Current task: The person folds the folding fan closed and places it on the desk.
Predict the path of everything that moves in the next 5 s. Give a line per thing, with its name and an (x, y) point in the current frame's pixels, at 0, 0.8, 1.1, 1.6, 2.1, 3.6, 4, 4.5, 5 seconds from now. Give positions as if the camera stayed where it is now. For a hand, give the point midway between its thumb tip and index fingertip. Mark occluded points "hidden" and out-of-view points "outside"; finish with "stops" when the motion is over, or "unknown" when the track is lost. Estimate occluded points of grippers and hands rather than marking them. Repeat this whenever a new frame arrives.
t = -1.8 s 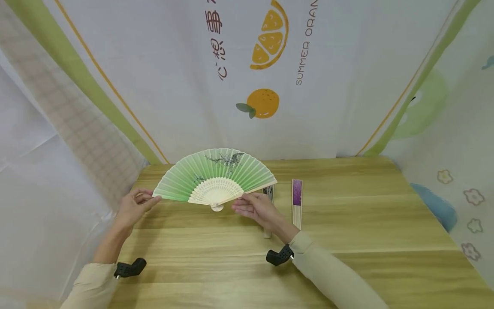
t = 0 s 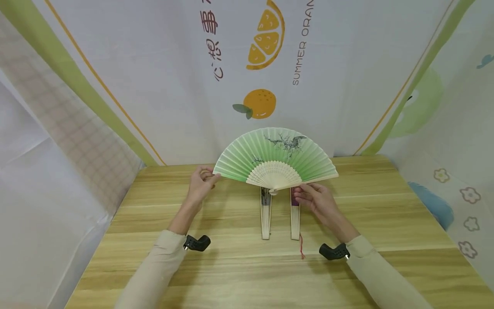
green folding fan: (275, 160) (273, 160) (273, 162) (272, 163) (271, 165) (270, 172) (271, 175) (270, 177) (271, 179)
left hand: (213, 173) (213, 169) (213, 166) (214, 163) (216, 160) (228, 155) (230, 158) (234, 156) (240, 156)
right hand: (297, 186) (294, 184) (293, 184) (291, 184) (289, 185) (284, 184) (283, 185) (281, 186) (280, 187)

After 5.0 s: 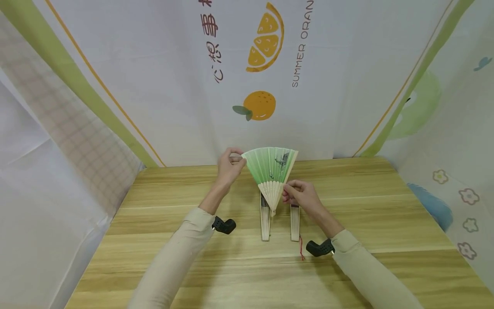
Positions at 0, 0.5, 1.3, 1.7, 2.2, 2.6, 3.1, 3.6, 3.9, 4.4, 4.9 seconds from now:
left hand: (241, 157) (241, 160) (243, 161) (246, 160) (249, 162) (253, 165) stops
right hand: (280, 189) (281, 192) (278, 193) (277, 192) (275, 193) (275, 192) (275, 191) (276, 192) (277, 196) (275, 196) (273, 197)

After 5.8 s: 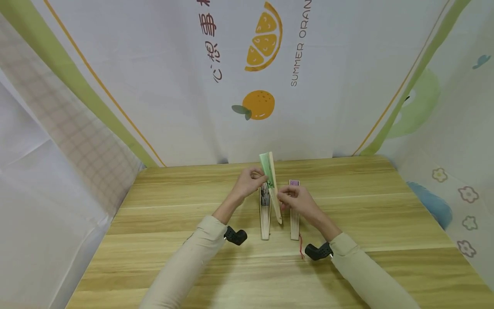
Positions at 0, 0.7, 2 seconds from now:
green folding fan: (272, 187) (271, 187) (257, 192)
left hand: (263, 178) (261, 177) (249, 200)
right hand: (274, 195) (272, 194) (256, 202)

